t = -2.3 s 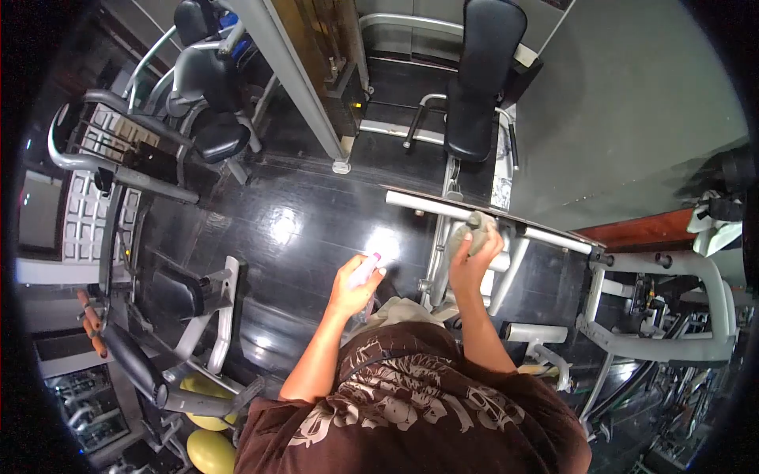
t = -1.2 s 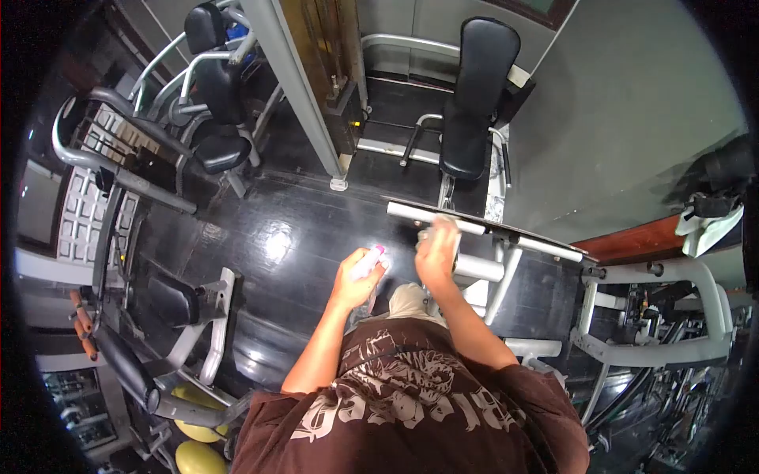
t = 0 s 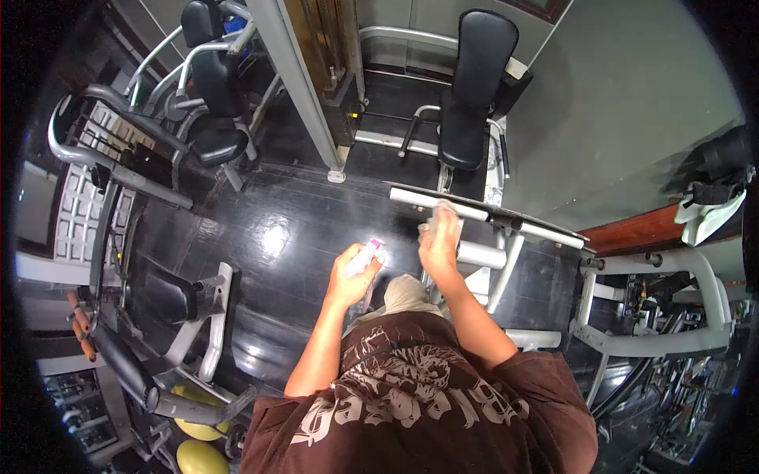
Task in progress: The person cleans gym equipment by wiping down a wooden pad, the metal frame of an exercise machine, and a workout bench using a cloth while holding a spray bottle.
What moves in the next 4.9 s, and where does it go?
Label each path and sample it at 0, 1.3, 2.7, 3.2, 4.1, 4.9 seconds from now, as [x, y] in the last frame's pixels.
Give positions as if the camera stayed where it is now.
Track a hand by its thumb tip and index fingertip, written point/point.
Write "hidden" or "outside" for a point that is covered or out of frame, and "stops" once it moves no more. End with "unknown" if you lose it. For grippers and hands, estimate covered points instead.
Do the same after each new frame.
spray bottle with pink nozzle: [363, 257] [357, 256] [331, 270] [331, 267] [323, 264] [326, 263]
beige cleaning cloth: [436, 219] [440, 219] [441, 223] [380, 212] [411, 209] [453, 216]
left hand: [381, 260]/[373, 259] [373, 259]/[366, 257] [347, 269]/[339, 267] [346, 267]/[339, 268] stops
right hand: [430, 230]/[441, 205] [434, 227]/[448, 204] [441, 231]/[457, 206] [385, 222]/[385, 194] [374, 219]/[375, 211] [458, 243]/[446, 213]

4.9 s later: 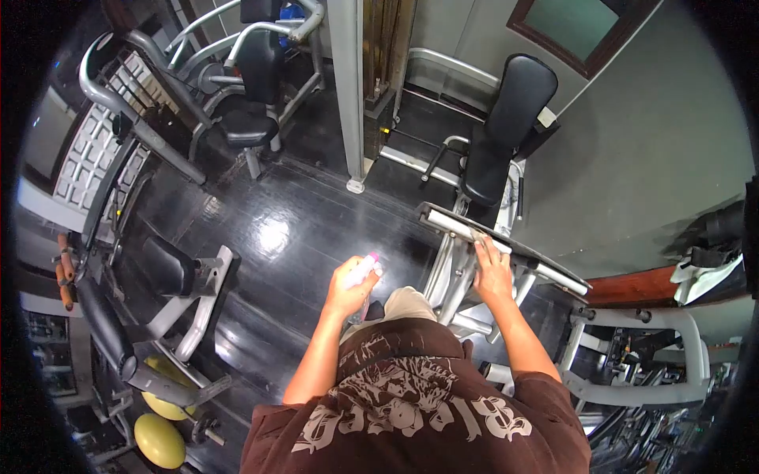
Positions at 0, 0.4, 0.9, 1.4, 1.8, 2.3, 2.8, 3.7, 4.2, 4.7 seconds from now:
spray bottle with pink nozzle: [362, 269] [365, 273] [381, 281] [376, 279] [363, 276] [334, 267] [275, 270] [210, 186] [171, 181] [124, 196]
beige cleaning cloth: [484, 246] [489, 250] [464, 239] [505, 266] [432, 279] [424, 249] [377, 231] [276, 144] [214, 141] [149, 157]
left hand: [379, 273]/[371, 271] [383, 276]/[377, 273] [397, 287]/[390, 285] [394, 285]/[387, 282] [378, 281]/[372, 278] [352, 270]/[345, 266] [292, 264]/[286, 262] [224, 176]/[220, 170] [181, 169]/[178, 169] [129, 185]/[128, 187]
right hand: [482, 272]/[479, 243] [480, 269]/[482, 245] [471, 263]/[457, 243] [490, 286]/[498, 260] [440, 267]/[436, 253] [425, 235]/[417, 217] [375, 218]/[361, 207] [271, 138]/[266, 135] [210, 137]/[206, 135] [146, 155]/[145, 155]

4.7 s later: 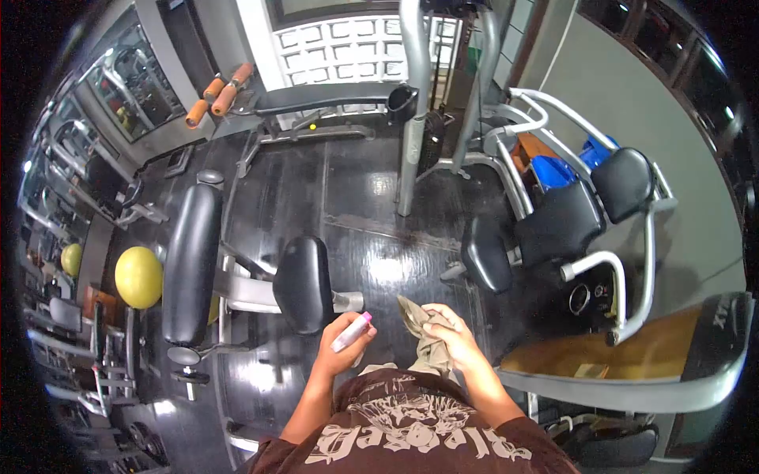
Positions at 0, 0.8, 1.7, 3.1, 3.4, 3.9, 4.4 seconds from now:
spray bottle with pink nozzle: [351, 332] [358, 196] [304, 110] [318, 61] [323, 46] [340, 37] [362, 49]
beige cleaning cloth: [427, 338] [424, 196] [357, 104] [361, 66] [355, 50] [377, 49] [396, 60]
left hand: [372, 333]/[366, 326] [376, 194]/[371, 192] [317, 106]/[313, 107] [325, 62]/[326, 62] [330, 46]/[330, 48] [346, 37]/[344, 39] [367, 49]/[364, 51]
right hand: [427, 327]/[424, 312] [422, 188]/[418, 181] [354, 100]/[352, 99] [364, 62]/[365, 64] [357, 46]/[360, 48] [381, 45]/[383, 47] [401, 56]/[401, 59]

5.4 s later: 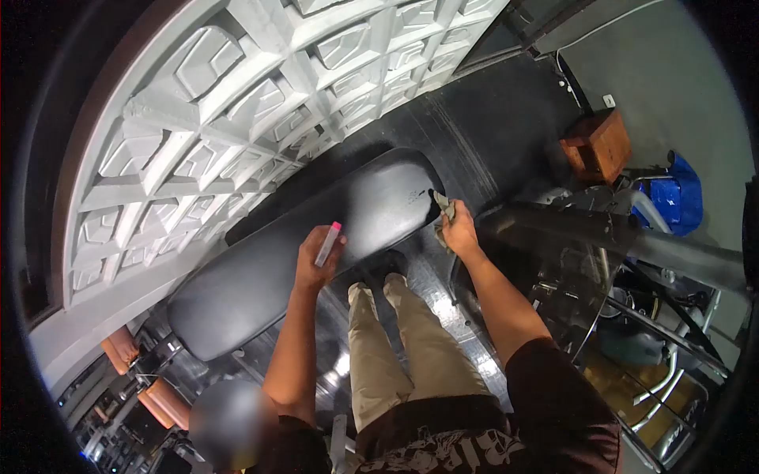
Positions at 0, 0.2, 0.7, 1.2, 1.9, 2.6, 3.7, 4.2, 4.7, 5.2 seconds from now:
spray bottle with pink nozzle: [327, 244] [321, 240] [315, 238] [313, 238] [311, 235] [310, 233] [308, 232] [307, 230] [311, 225] [319, 219]
beige cleaning cloth: [444, 213] [435, 195] [410, 226] [398, 232] [421, 213] [437, 202] [433, 202] [395, 232] [371, 237] [394, 212]
left hand: [342, 238]/[338, 234] [331, 231]/[328, 230] [327, 227]/[321, 230] [324, 225]/[318, 229] [320, 224]/[318, 230] [320, 222]/[317, 228] [318, 224]/[317, 227] [317, 222]/[314, 226] [320, 215]/[312, 213] [331, 216]/[324, 212]
right hand: [443, 211]/[451, 198] [435, 204]/[441, 185] [411, 236]/[411, 216] [401, 247]/[401, 229] [418, 223]/[424, 206] [433, 207]/[442, 191] [427, 212]/[438, 195] [397, 241]/[397, 223] [378, 254]/[373, 235] [390, 228]/[393, 211]

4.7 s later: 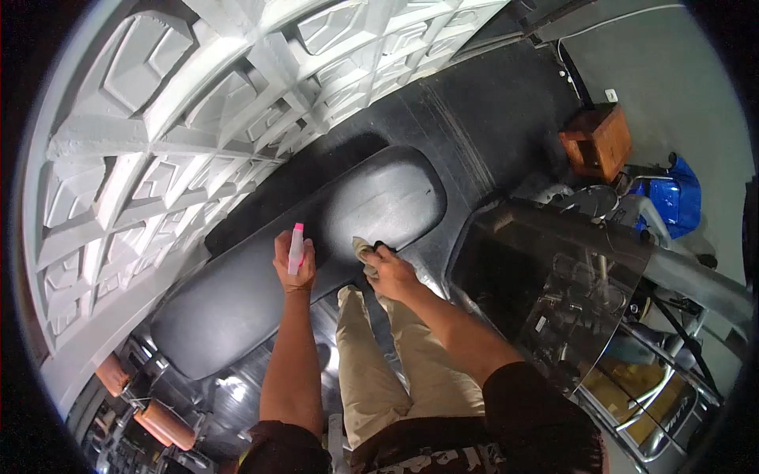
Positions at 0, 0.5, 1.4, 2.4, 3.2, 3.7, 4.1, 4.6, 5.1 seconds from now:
spray bottle with pink nozzle: [295, 249] [304, 239] [313, 258] [303, 253] [309, 253] stops
beige cleaning cloth: [365, 255] [391, 226] [406, 183] [363, 244] [426, 160] [343, 184] [369, 172] [383, 151] [418, 165]
left hand: [306, 238]/[296, 233] [319, 236]/[310, 229] [326, 259]/[318, 246] [317, 249]/[309, 247] stops
right hand: [374, 274]/[367, 252] [387, 244]/[390, 225] [394, 196]/[408, 181] [375, 264]/[352, 242] [414, 161]/[430, 155] [337, 191]/[334, 172] [352, 171]/[360, 167] [381, 147]/[393, 146] [397, 155]/[403, 150]

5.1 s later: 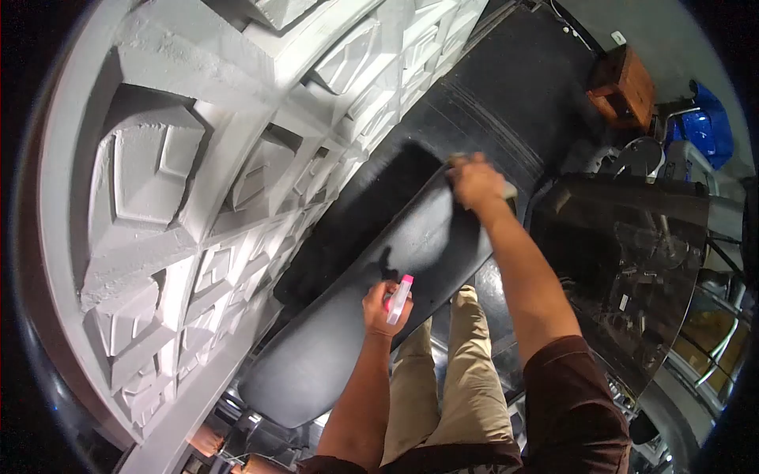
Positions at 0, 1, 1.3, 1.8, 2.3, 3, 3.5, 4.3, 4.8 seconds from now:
beige cleaning cloth: [480, 178] [429, 233] [499, 183] [487, 209] [444, 256] [451, 272] [448, 277] [446, 295] [451, 303]
left hand: [405, 290]/[395, 288] [408, 291]/[397, 288] [411, 293]/[399, 288] [409, 293]/[398, 289] [409, 294]/[397, 289] [410, 295]/[398, 290] [412, 295]/[399, 289] [415, 292]/[402, 285] [422, 307]/[415, 294]
right hand: [457, 173]/[460, 166] [421, 251]/[412, 239] [493, 184]/[506, 163] [481, 222]/[472, 211] [447, 272]/[434, 261] [457, 287]/[443, 270] [457, 294]/[446, 275] [463, 307]/[446, 297] [446, 314]/[451, 299]

